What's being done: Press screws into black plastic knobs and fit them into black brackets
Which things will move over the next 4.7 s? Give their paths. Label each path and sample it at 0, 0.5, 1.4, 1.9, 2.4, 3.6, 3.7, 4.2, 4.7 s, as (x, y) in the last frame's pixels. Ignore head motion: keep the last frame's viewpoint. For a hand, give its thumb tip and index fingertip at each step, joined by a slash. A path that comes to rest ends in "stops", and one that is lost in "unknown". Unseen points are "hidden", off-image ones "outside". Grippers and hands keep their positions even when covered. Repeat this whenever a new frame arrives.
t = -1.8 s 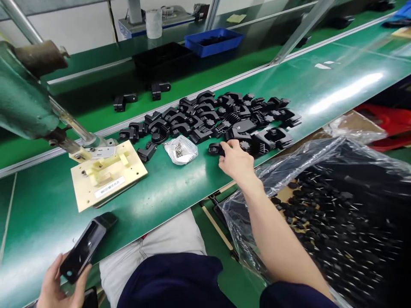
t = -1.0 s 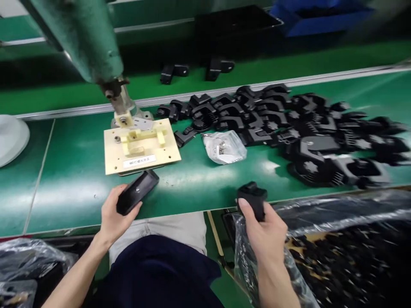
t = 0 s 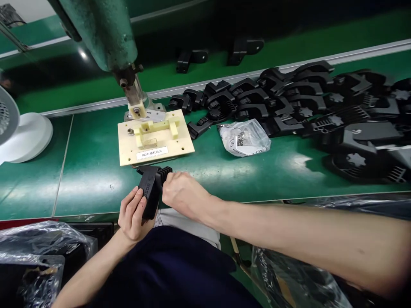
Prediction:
long black plastic housing: (150, 190) (132, 190) (132, 192) (129, 190) (127, 192) (135, 195) (149, 200) (183, 143) (199, 169)
black bracket with fitted knob: (166, 176) (144, 214) (141, 179) (143, 184) (139, 187) (143, 168) (175, 177) (159, 138) hidden
left hand: (153, 200)/(149, 199) (132, 201)/(127, 202) (141, 201)/(125, 203) (135, 197)/(124, 198) (135, 199)/(121, 199) (137, 201)/(125, 189) (156, 211)/(143, 201) (181, 220)/(189, 200) (157, 198)/(160, 185)
right hand: (175, 186)/(175, 193) (140, 219)/(148, 219) (150, 198)/(150, 205) (151, 193)/(153, 193) (140, 199)/(148, 198) (165, 212)/(168, 183) (170, 221)/(166, 186) (184, 184)/(184, 160) (228, 178)/(199, 173)

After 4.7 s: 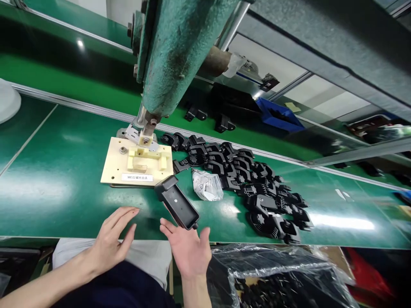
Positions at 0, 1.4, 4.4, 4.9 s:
left hand: (132, 223)/(141, 211) (88, 134)/(86, 126) unknown
right hand: (200, 218)/(176, 207) (174, 117)/(175, 121) unknown

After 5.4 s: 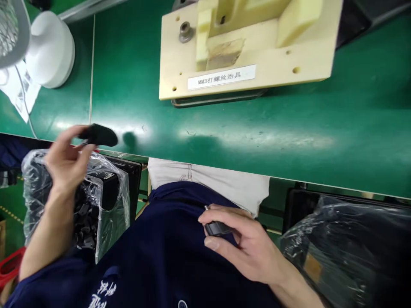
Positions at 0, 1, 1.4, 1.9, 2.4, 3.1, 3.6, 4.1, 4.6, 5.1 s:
black plastic knob with screw: (218, 228) (189, 183) (187, 183) (215, 165) (215, 30) (209, 30) (217, 38) (224, 50) stops
curved black plastic bracket: (98, 135) (163, 139) (172, 155) (232, 142) (226, 11) (221, 20) (229, 21) (253, 35) stops
left hand: (89, 148)/(78, 123) (159, 136)/(155, 128) (165, 158)/(161, 147) (190, 181)/(201, 173) (178, 184)/(190, 180) (177, 96)/(184, 92) (148, 64)/(149, 54) (152, 77)/(151, 65) (152, 84)/(153, 72) (218, 159)/(231, 156)
right hand: (204, 232)/(197, 219) (195, 185)/(191, 176) (190, 186)/(186, 174) (254, 150)/(250, 134) (221, 31)/outside (222, 57)/(211, 11) (245, 65)/(251, 17) outside unknown

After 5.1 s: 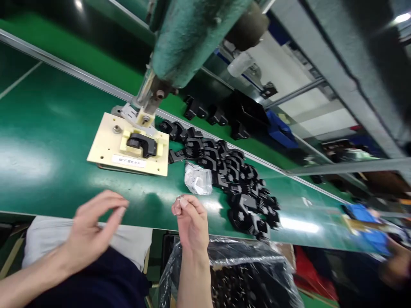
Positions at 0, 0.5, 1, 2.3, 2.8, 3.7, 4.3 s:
small metal fastener: (178, 200) (138, 207) (128, 206) (126, 215) (144, 166) (141, 123) (144, 122)
left hand: (120, 209)/(126, 207) (139, 200)/(138, 200) (128, 194)/(124, 191) (123, 215)/(126, 218) (125, 168)/(130, 166) (143, 120)/(144, 98) (145, 120)/(146, 97)
right hand: (182, 197)/(181, 202) (139, 205)/(141, 212) (133, 213)/(124, 210) (129, 215)/(125, 222) (145, 168)/(139, 170) (146, 123)/(138, 123) (148, 121)/(141, 123)

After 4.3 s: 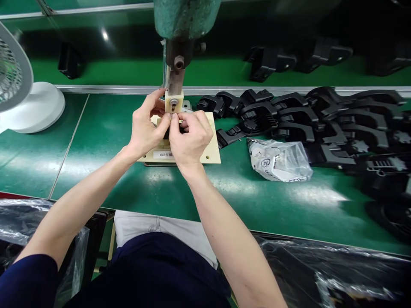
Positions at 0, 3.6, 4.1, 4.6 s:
curved black plastic bracket: (166, 132) (178, 135) (200, 203) (348, 227)
right hand: (176, 112)/(171, 118) (174, 153)/(176, 125) (201, 216)/(207, 211) (328, 228)/(374, 235)

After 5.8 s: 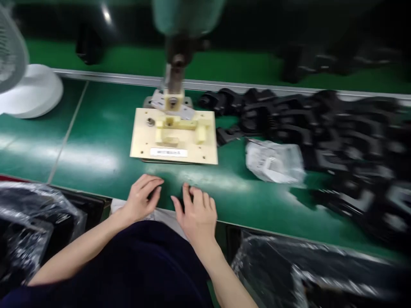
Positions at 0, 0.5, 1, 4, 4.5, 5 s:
black plastic knob with screw: hidden hidden hidden hidden (171, 240) (136, 230)
right hand: (174, 193)/(185, 182) (166, 204)/(161, 204) (234, 199)/(231, 200) unknown

